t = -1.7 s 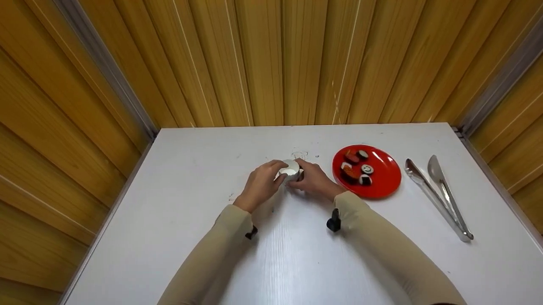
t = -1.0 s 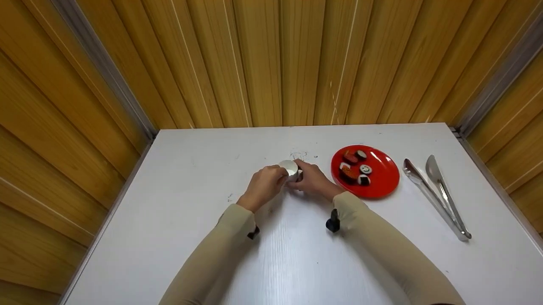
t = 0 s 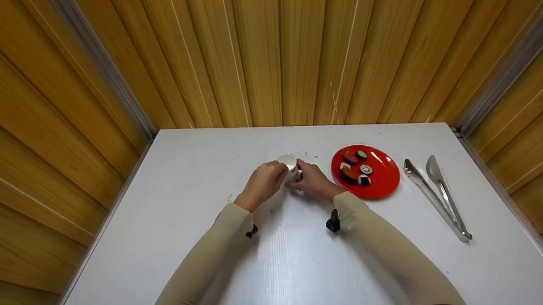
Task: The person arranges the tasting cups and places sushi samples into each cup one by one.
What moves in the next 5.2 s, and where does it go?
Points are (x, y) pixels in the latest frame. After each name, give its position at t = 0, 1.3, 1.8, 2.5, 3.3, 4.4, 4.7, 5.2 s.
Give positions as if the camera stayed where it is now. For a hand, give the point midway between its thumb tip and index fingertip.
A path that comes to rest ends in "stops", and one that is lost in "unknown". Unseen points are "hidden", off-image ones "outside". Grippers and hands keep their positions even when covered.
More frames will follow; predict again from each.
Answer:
white patterned paper cup: (288, 166) (244, 161) (228, 164) (216, 168) (214, 172) stops
left hand: (291, 176) (249, 171) (233, 173) (221, 177) (220, 181) (221, 178) (223, 173) (238, 168)

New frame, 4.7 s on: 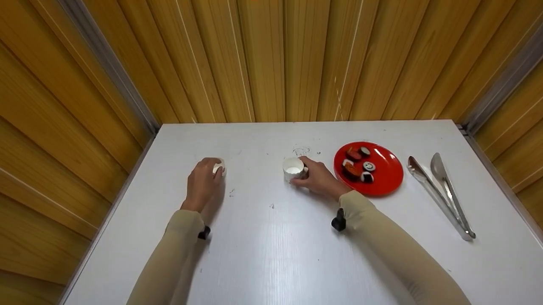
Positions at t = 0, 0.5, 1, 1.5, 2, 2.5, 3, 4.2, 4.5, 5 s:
white patterned paper cup: hidden hidden hidden hidden hidden hidden (295, 169) (295, 168) (295, 167) (290, 156)
left hand: (226, 168) (240, 164) (262, 163) (280, 166) (288, 172) (295, 175) (296, 178) (296, 179) (296, 177) (294, 167)

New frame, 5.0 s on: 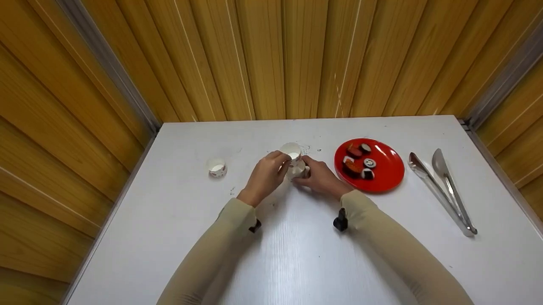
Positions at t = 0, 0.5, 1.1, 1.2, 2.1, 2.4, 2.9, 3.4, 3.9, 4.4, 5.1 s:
stack of white paper cups: (296, 170) (298, 169) (302, 171) (304, 172) (311, 175) stops
white patterned paper cup: (290, 153) (281, 149) (270, 156) (268, 156) (265, 163) stops
left hand: (294, 165) (284, 160) (273, 164) (272, 166) (268, 171) (267, 171) (267, 171) (267, 171) (276, 167) (296, 168) (308, 175)
right hand: (299, 174) (301, 175) (306, 176) (307, 176) (314, 180) stops

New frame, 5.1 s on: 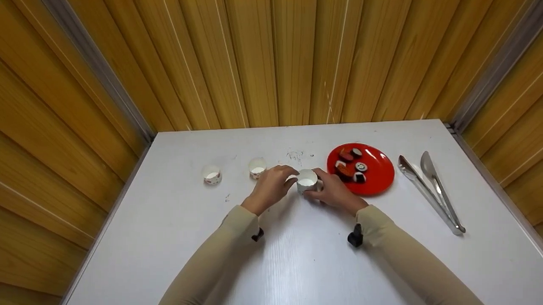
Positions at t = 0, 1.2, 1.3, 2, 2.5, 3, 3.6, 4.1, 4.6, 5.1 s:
stack of white paper cups: (307, 181) (310, 185) (310, 185) (310, 187) (310, 189) (310, 188) (310, 190) stops
white patterned paper cup: hidden (309, 182) (309, 182) (309, 183) (308, 179) (304, 162) (298, 158) (297, 159) (298, 163) (298, 164)
left hand: (302, 180) (311, 195) (312, 195) (312, 196) (311, 189) (307, 174) (302, 168) (300, 168) (301, 172) (300, 173)
right hand: (309, 187) (310, 190) (311, 190) (311, 191) (311, 192) (311, 194) (312, 196) stops

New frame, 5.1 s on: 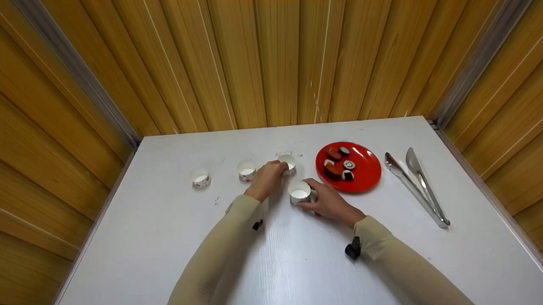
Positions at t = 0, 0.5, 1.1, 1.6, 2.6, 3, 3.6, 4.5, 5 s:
left hand: (290, 173) (290, 171) (290, 173) (295, 176) (301, 195) (302, 199) (301, 202) (300, 203) (293, 197)

